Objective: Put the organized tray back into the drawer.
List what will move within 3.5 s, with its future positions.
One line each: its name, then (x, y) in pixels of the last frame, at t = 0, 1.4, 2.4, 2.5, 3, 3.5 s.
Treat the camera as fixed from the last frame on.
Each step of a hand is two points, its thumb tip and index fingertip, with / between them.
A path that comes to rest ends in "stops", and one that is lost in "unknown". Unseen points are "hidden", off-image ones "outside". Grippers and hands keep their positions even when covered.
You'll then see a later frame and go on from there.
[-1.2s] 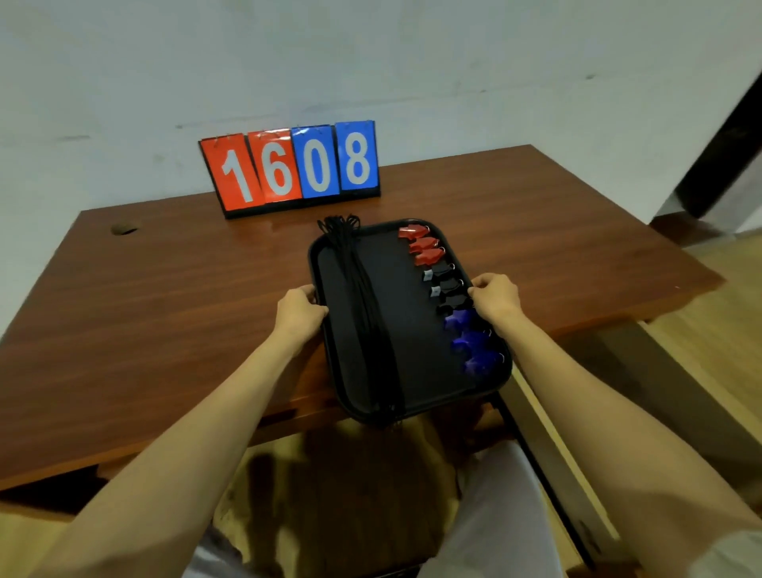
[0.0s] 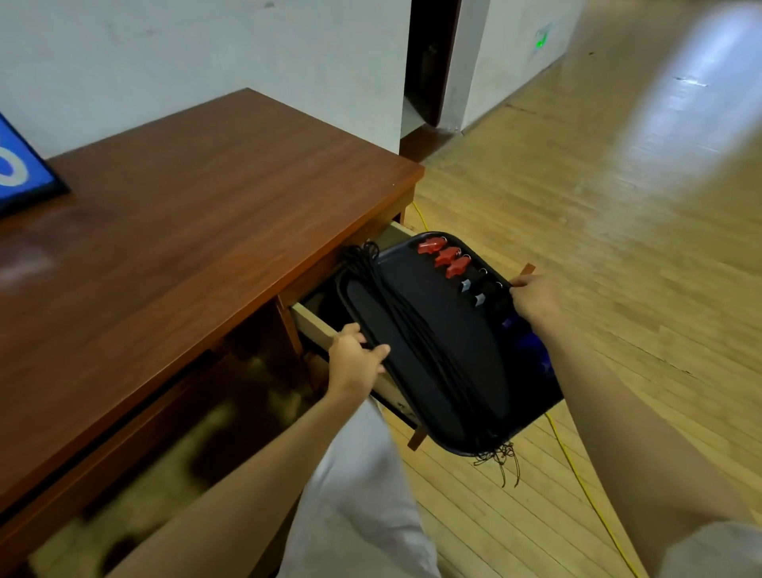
black tray with whistles and cords: (446, 341) (422, 325) (397, 307) (397, 308) (393, 311) (389, 313)
left hand: (382, 347)/(360, 324) (384, 345)/(360, 329) (357, 324)/(332, 307) (355, 326)/(333, 310) (359, 332)/(336, 325) (362, 332)/(348, 329)
right hand: (522, 291)/(508, 286) (477, 276)/(465, 272) (438, 267)/(431, 266) (437, 267)/(430, 264) (431, 274)/(430, 280) (425, 283)/(420, 277)

